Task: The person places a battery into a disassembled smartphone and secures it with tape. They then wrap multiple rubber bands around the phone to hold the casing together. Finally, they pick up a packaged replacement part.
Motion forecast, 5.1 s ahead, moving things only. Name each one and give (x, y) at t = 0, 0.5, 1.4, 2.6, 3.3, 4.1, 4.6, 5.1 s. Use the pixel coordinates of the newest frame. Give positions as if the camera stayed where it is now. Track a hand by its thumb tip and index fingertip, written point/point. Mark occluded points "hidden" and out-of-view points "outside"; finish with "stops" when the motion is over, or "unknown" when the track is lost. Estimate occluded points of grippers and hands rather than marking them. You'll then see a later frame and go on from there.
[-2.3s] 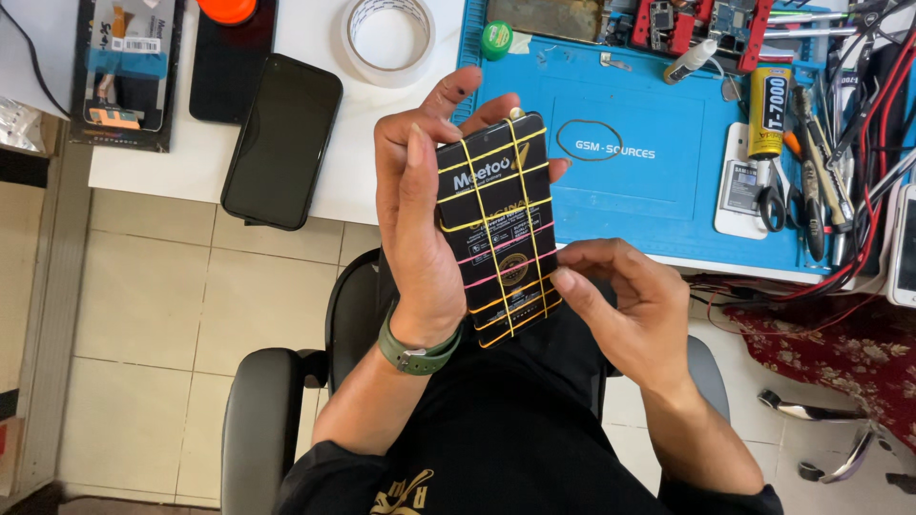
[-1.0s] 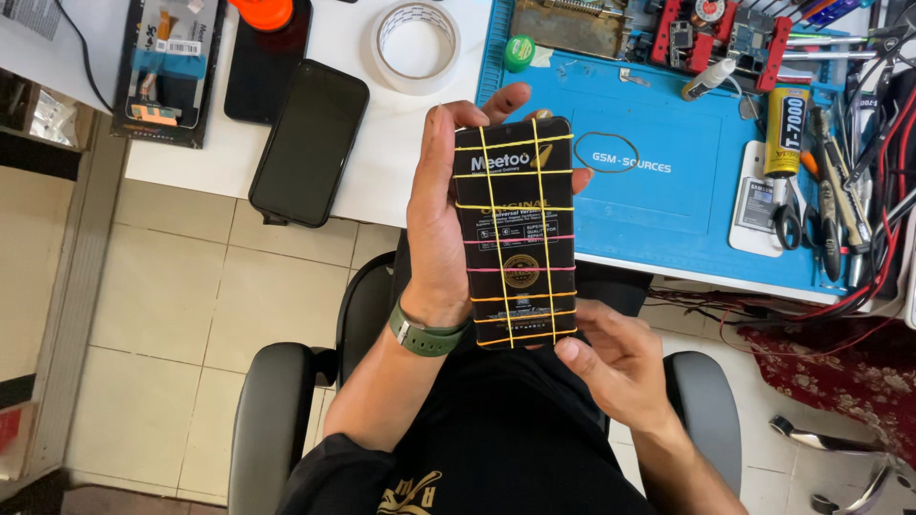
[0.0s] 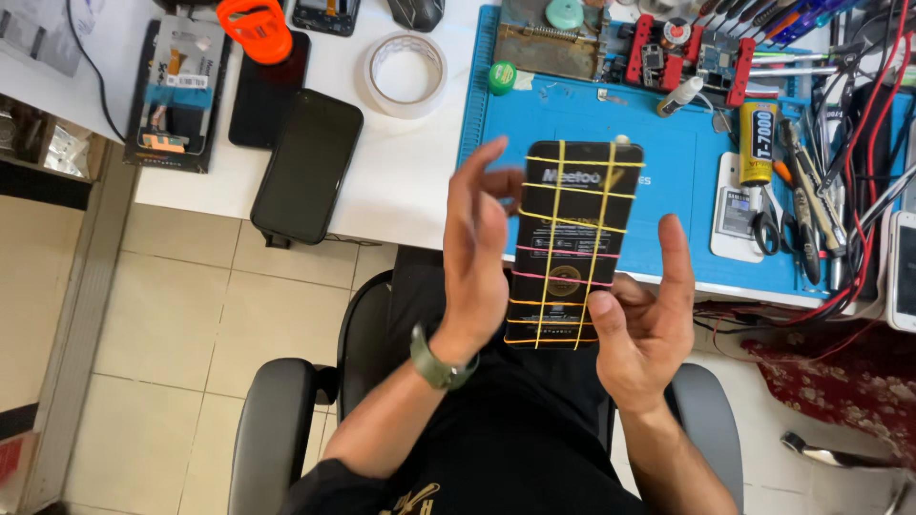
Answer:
phone wrapped in rubber bands: (572, 243) (578, 249) (568, 257) (583, 237) (591, 249) (582, 237) (461, 282) (451, 279)
loose dark rubber band: (585, 160) (585, 160) (585, 160) (585, 160) (585, 160) (585, 160) (585, 160) (675, 122)
left hand: (492, 216)/(505, 150) (532, 268)/(513, 235) (518, 258)/(483, 188) (524, 301)/(512, 258) (530, 314)/(522, 263) (518, 304)/(502, 272) (462, 236)/(433, 188) (445, 221)/(423, 176)
right hand: (604, 303)/(674, 237) (606, 308)/(667, 230) (590, 314)/(643, 217) (602, 296)/(637, 218) (644, 273)/(633, 231) (590, 301)/(623, 225) (576, 215)/(574, 173) (697, 136)/(694, 128)

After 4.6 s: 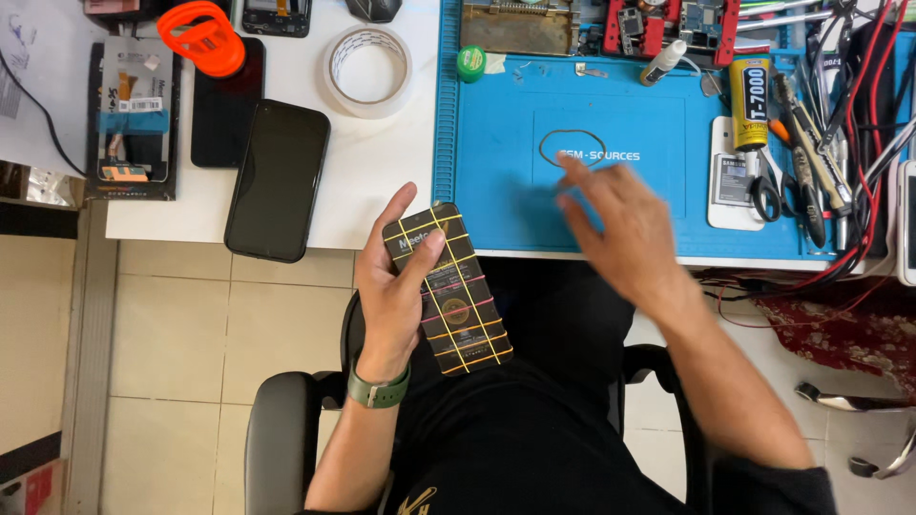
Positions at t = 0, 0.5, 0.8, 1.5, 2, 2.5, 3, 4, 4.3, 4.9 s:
phone wrapped in rubber bands: (449, 289) (439, 278) (404, 237) (362, 222) (449, 188) (418, 80) (296, 48) (301, 73) stops
black smartphone in a case: (276, 180) (276, 180) (276, 180) (276, 180) (276, 180) (276, 180) (274, 202) (396, 252) (381, 188) (387, 132)
loose dark rubber band: (571, 149) (662, 96) hidden hidden hidden hidden hidden hidden hidden hidden
roll of clear tape: (366, 69) (366, 69) (366, 69) (366, 69) (366, 69) (320, 58) hidden hidden hidden hidden
left hand: (444, 244)/(411, 194) (425, 230)/(398, 182) (380, 191)/(364, 159) (375, 186)/(350, 151) (413, 85)/(400, 41) (368, 101)/(262, 4) (309, 242)/(201, 155) (425, 293)/(383, 243) (411, 221)/(370, 176) (429, 137)/(401, 125)
right hand: (565, 206)/(558, 163) (686, 110)/(682, 102) unknown

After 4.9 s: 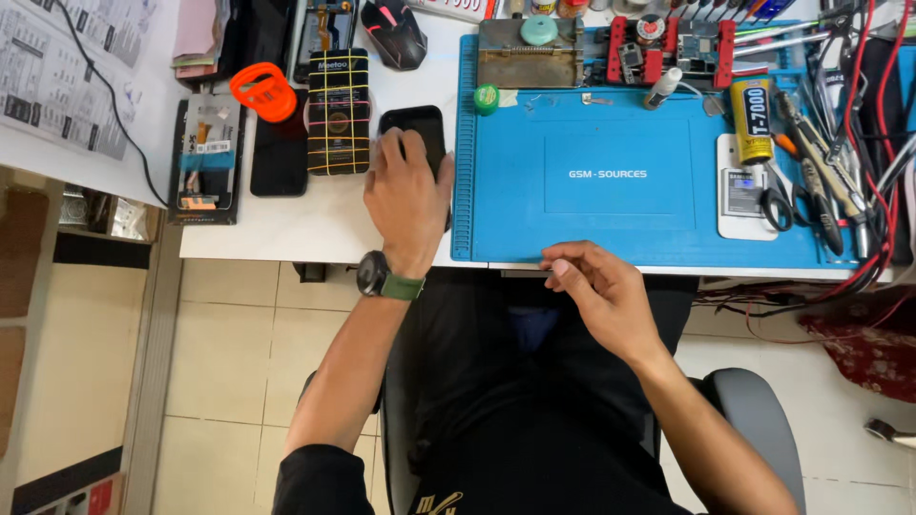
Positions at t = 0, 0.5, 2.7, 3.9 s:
opened phone with exposed internals: hidden hidden outside (576, 217)
black and silver phone back frame: hidden hidden outside (681, 188)
left hand: (449, 164)/(424, 154) (382, 147)/(299, 110) (562, 228)/(560, 205) (559, 257)/(550, 161)
right hand: (564, 270)/(552, 260) (651, 288)/(632, 278) outside (668, 233)/(723, 200)

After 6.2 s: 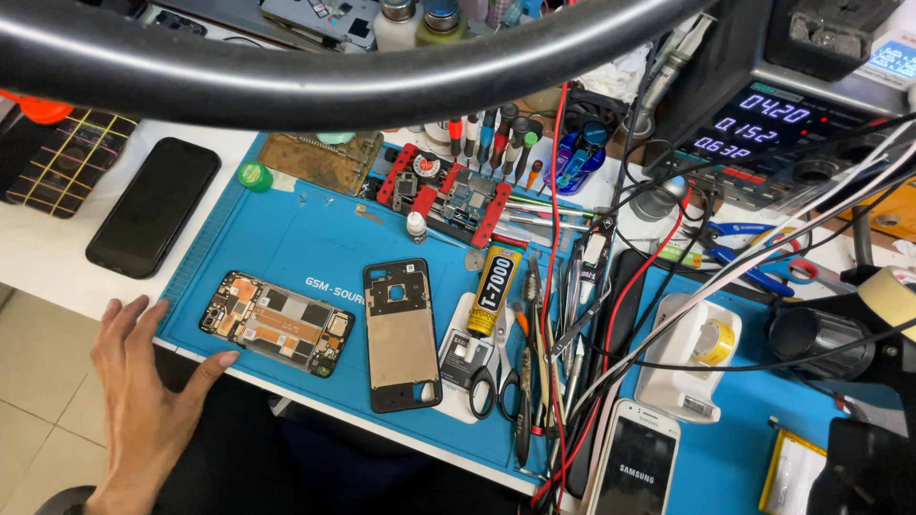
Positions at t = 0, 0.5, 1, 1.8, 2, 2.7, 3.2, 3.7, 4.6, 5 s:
white Original Accessories pouch: hidden hidden outside (92, 315) (221, 384) (182, 329) (182, 342) outside (140, 492) (140, 441)
left hand: (231, 370)/(165, 314) (201, 365)/(142, 300) (226, 467)/(326, 371) outside/(20, 335) (157, 407)/(184, 384) (102, 340)/(186, 305) (68, 396)/(121, 306) outside outside outside/(89, 376)

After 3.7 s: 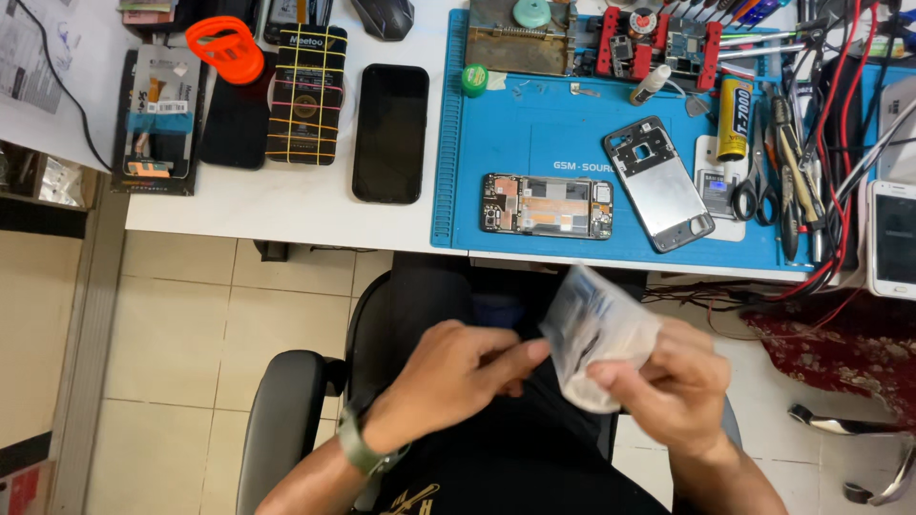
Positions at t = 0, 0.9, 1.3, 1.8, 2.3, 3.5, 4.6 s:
white Original Accessories pouch: (598, 336) (498, 354) (548, 290) (561, 291) (574, 296) (516, 347) (516, 347)
replacement battery in clear sleeve: hidden hidden hidden hidden (545, 296) (514, 257) (502, 298)
left hand: (546, 356)/(512, 397) (486, 384)/(469, 398) (500, 305)/(496, 249) (484, 287)/(507, 233) (520, 301)/(533, 306) (507, 285)/(507, 317) (454, 323)/(483, 300)
right hand: (596, 375)/(637, 399) (524, 372)/(538, 388) (613, 303)/(658, 300) (621, 322)/(614, 308) (586, 321)/(593, 307) (555, 296)/(581, 260) (567, 284)/(543, 283)

